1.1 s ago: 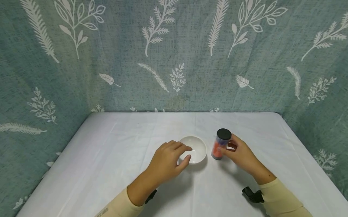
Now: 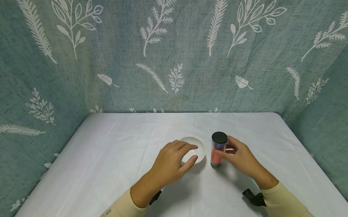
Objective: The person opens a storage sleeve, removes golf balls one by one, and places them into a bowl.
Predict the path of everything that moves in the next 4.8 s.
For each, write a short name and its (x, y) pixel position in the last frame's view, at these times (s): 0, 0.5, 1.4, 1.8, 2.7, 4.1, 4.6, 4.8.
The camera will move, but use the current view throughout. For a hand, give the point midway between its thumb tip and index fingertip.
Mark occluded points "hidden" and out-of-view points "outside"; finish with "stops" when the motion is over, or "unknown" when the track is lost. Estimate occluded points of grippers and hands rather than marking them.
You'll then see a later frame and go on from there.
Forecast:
clear plastic golf ball tube: (217, 152) (217, 158) (209, 178) (209, 177) (208, 178) (206, 178) stops
black round cap: (219, 137) (215, 141) (197, 163) (194, 165) (190, 170) (187, 168) stops
blue golf ball: (219, 145) (216, 149) (203, 170) (202, 171) (200, 174) (197, 173) stops
orange golf ball: (217, 154) (216, 159) (211, 176) (211, 175) (211, 179) (207, 179) stops
orange golf ball: (216, 161) (217, 168) (216, 189) (218, 190) hidden hidden hidden hidden
left hand: (193, 151) (193, 142) (193, 162) (194, 163) (190, 168) (187, 164) stops
right hand: (210, 145) (208, 149) (195, 171) (194, 172) (193, 179) (188, 176) stops

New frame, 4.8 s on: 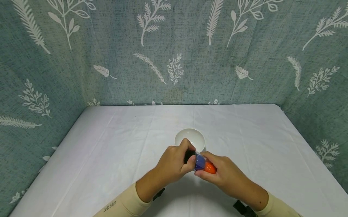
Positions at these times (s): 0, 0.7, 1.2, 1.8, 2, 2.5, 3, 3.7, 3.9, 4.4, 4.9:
black round cap: (190, 156) (190, 154) (190, 163) (190, 161) (191, 160) (191, 155) (191, 154) (192, 155) (191, 160) stops
left hand: (190, 153) (190, 151) (190, 160) (189, 158) (190, 156) (191, 151) (190, 149) (193, 151) (192, 157) (191, 158) (191, 154)

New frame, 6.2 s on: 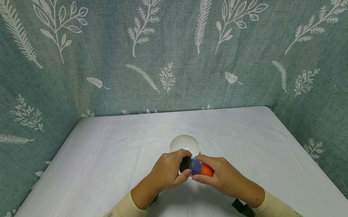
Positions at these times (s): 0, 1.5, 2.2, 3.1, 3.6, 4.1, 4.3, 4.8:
clear plastic golf ball tube: (205, 170) (203, 170) (203, 168) (208, 159) stops
black round cap: (186, 163) (183, 160) (182, 157) (176, 158) (175, 167) (175, 174) (176, 179) (175, 181)
blue golf ball: (196, 167) (193, 165) (193, 163) (199, 156) (200, 155) stops
orange golf ball: (207, 171) (204, 171) (205, 169) (211, 161) (212, 160) stops
left hand: (186, 160) (183, 154) (178, 150) (173, 153) (172, 167) (170, 175) (170, 179) (172, 181)
right hand: (187, 171) (187, 168) (188, 164) (193, 158) stops

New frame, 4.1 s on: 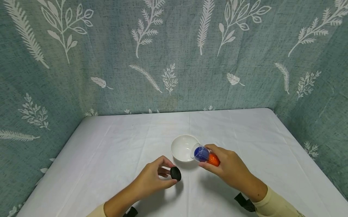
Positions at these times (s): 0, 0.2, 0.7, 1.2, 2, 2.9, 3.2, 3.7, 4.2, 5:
black round cap: (176, 174) (176, 179) (176, 181) (173, 184) stops
left hand: (171, 174) (171, 179) (173, 181) (170, 185) (170, 186) (191, 146) (194, 150) (196, 153) stops

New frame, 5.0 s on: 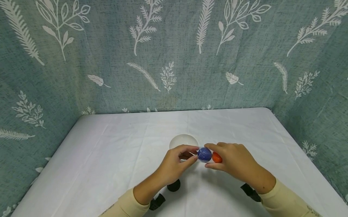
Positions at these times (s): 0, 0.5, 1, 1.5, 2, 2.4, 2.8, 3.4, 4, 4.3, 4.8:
blue golf ball: (204, 154) (204, 154) (204, 153) (202, 153) (200, 153) (195, 154) (195, 155) (194, 156) (185, 144) (185, 143) (189, 146)
orange golf ball: (217, 157) (217, 155) (218, 154) (215, 154) (214, 153) (210, 154) (209, 156) (209, 158) (212, 157) stops
left hand: (195, 152) (194, 152) (194, 152) (193, 152) (193, 151) (194, 153) (193, 154) (193, 155) (183, 144) (184, 143) (187, 146)

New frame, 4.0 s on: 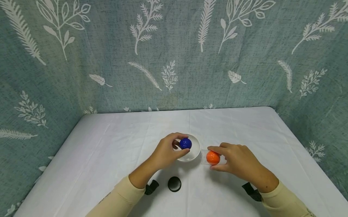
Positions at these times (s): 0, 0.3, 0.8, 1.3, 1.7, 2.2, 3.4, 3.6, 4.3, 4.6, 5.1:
blue golf ball: (185, 144) (186, 143) (189, 146) (191, 149) (189, 150) stops
orange golf ball: (213, 158) (214, 157) (214, 157) (215, 156) (215, 156) (215, 157) (223, 160) stops
left hand: (184, 144) (185, 143) (188, 146) (190, 150) (188, 150) (187, 148) (199, 158) (200, 159) stops

